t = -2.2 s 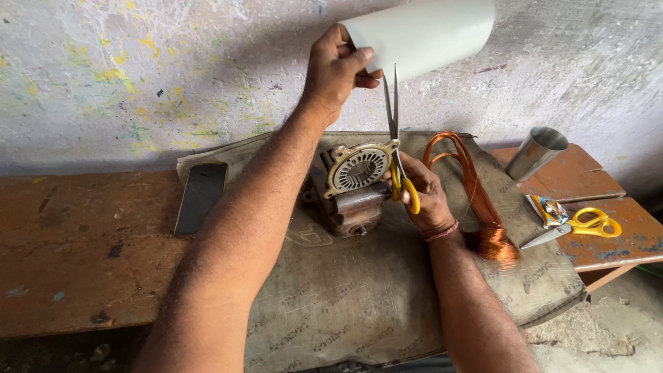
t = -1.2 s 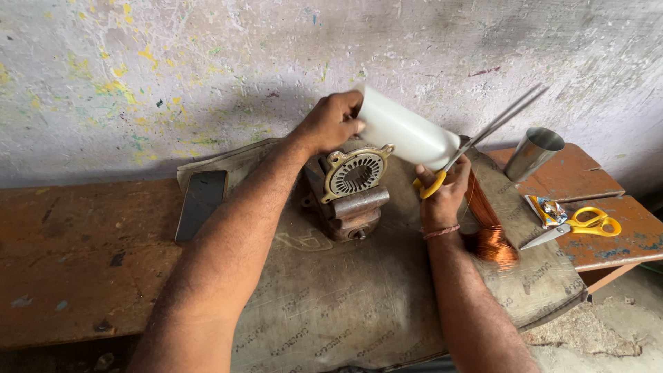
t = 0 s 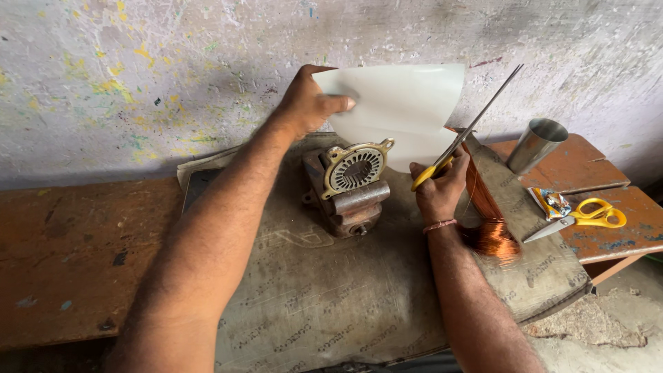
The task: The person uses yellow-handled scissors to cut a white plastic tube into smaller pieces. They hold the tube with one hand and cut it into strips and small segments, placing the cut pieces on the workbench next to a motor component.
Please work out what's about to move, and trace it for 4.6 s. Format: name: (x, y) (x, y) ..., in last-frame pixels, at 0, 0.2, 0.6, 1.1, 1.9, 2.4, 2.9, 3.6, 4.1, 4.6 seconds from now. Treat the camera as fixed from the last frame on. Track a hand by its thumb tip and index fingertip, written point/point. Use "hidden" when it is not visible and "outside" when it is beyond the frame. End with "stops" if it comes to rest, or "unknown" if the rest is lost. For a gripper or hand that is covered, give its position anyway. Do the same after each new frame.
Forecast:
curled white plastic sheet (tube): (399, 112) (395, 116) (403, 121) (391, 100) (468, 99) (436, 42) (408, 44) (412, 51) (404, 29) (450, 49)
large yellow-handled scissors: (461, 138) (463, 139) (461, 135) (470, 143) (462, 138) (457, 78) (451, 88) (434, 159) (415, 193) (403, 171)
left hand: (352, 104)/(354, 92) (351, 117)/(351, 105) (370, 132)/(366, 107) (363, 98)/(359, 80) (415, 122)/(417, 101) (391, 145)/(419, 92) (356, 43)/(408, 30) (365, 59)/(363, 59) (380, 55)/(387, 43) (395, 81)/(397, 46)
right hand: (416, 164)/(446, 147) (416, 163)/(446, 148) (416, 160)/(449, 148) (422, 153)/(467, 145) (425, 161)/(436, 138) (394, 103)/(444, 80) (441, 128)/(465, 85) (435, 173)/(456, 132) (442, 264)/(400, 205) (400, 227)/(400, 164)

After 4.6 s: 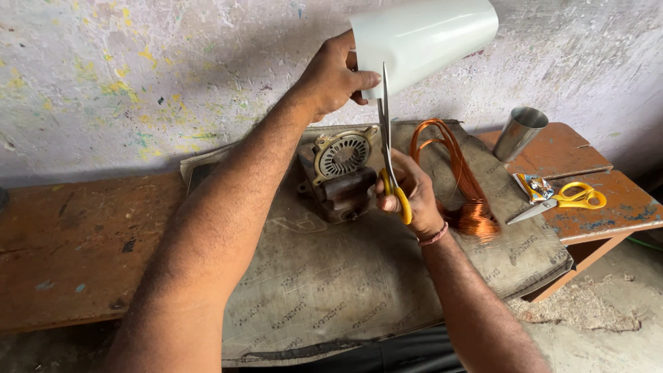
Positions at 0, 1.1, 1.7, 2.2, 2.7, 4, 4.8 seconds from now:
curled white plastic sheet (tube): (425, 44) (427, 41) (430, 40) (420, 35) (420, 45) (439, 87) (438, 92)
large yellow-handled scissors: (387, 155) (397, 161) (397, 165) (398, 160) (401, 164) (404, 165) (405, 167)
left hand: (377, 73)/(378, 43) (382, 90)/(383, 57) (385, 95)/(382, 31) (389, 99)/(388, 40) (380, 97)/(376, 13) (392, 129)/(398, 70) (394, 144)/(404, 98)
right hand: (384, 205)/(386, 151) (405, 228)/(397, 159) (397, 233)/(396, 161) (392, 229)/(401, 157) (394, 234)/(402, 160) (391, 229)/(404, 157) (388, 225)/(403, 157)

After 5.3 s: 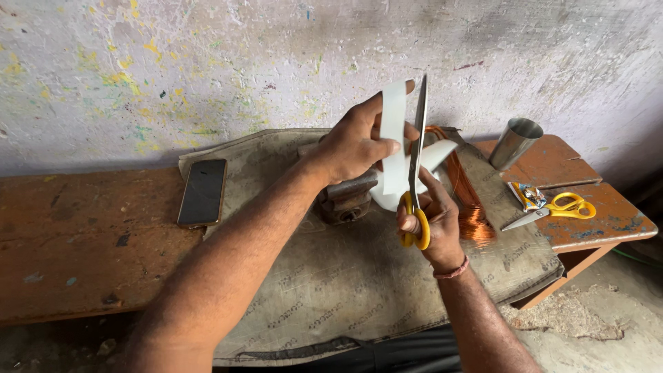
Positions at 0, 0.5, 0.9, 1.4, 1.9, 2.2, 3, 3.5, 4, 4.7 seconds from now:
large yellow-handled scissors: (415, 166) (401, 176) (391, 185) (392, 184) (394, 187) (392, 188) (387, 191) (378, 190) (385, 176) (384, 177)
narrow white plastic strip: (393, 135) (381, 104) (374, 123) (379, 130) (378, 133) (373, 137) (380, 81) (378, 74) (390, 105) (389, 107)
left hand: (386, 150)/(403, 93) (378, 104)/(377, 115) (378, 122)/(376, 128) (381, 126)/(371, 138) (384, 127)/(370, 142) (380, 130)/(366, 146) (371, 83)/(372, 68) (357, 82)/(359, 74) (372, 110)/(372, 102) (371, 113)/(371, 105)
right hand: (400, 222)/(414, 164) (388, 235)/(395, 179) (382, 259)/(391, 189) (381, 260)/(395, 191) (383, 259)/(397, 193) (383, 258)/(398, 195) (367, 254)/(377, 191) (368, 259)/(369, 193) (371, 247)/(375, 183) (373, 248)/(376, 186)

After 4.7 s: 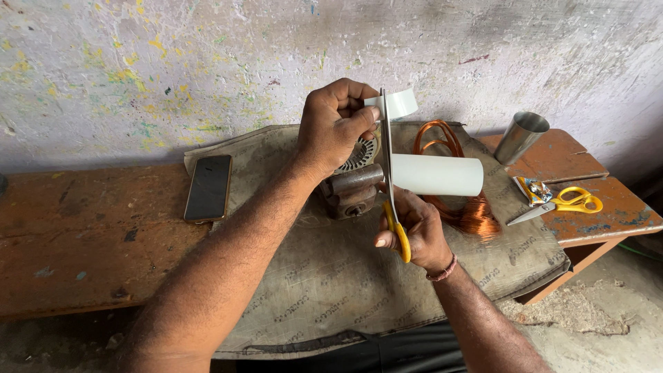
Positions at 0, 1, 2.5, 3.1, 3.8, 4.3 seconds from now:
large yellow-handled scissors: (388, 174) (383, 185) (313, 230) stops
small white plastic piece: hidden hidden (314, 185) (352, 163) (346, 160) (347, 161)
left hand: (375, 110)/(376, 102) (370, 116)/(364, 116) (309, 182)/(315, 169) (300, 153)/(301, 161) (308, 158)/(306, 164) (304, 157)/(303, 163)
right hand: (378, 245)/(380, 183) (381, 261)/(376, 199) (332, 231)/(329, 216) (359, 173)/(355, 163) (354, 173)/(350, 161) (354, 175)/(351, 162)

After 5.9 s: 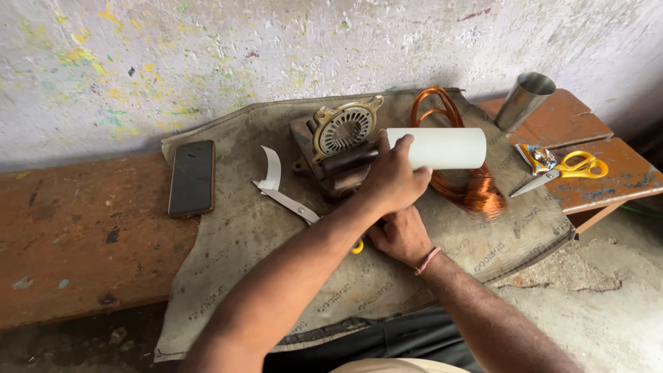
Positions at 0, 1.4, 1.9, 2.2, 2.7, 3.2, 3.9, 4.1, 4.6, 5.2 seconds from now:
curled white plastic sheet (tube): (435, 148) (417, 10) (358, 5) (406, 16) (445, 39) (430, 40) (431, 40) (432, 39) (434, 37) (440, 30)
large yellow-handled scissors: (309, 217) (305, 220) (340, 217) (385, 194) (393, 165) stops
left hand: (428, 171)/(406, 140) (359, 12)/(343, 19) (333, 25)/outside (361, 42)/(349, 29) (377, 77)/(369, 55) (363, 93)/(364, 35) (364, 93)/(358, 35) (364, 93)/(360, 36) (365, 92)/(362, 38) (368, 90)/(364, 28)
right hand: (370, 225)/(367, 203) (323, 250)/(321, 231) (386, 265)/(367, 224) (411, 267)/(385, 201) (405, 243)/(391, 170) (399, 237)/(392, 171) (406, 232)/(389, 170) (399, 233)/(388, 169) stops

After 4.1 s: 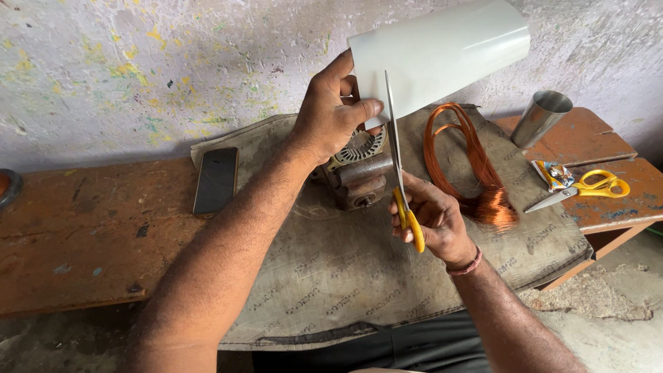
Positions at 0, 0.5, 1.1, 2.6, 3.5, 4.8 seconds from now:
curled white plastic sheet (tube): (437, 57) (438, 56) (443, 50) (430, 39) (441, 49) (433, 69)
left hand: (377, 104)/(375, 54) (378, 103)/(376, 56) (381, 102)/(378, 48) (367, 94)/(351, 17) (383, 128)/(369, 55) (386, 127)/(371, 55)

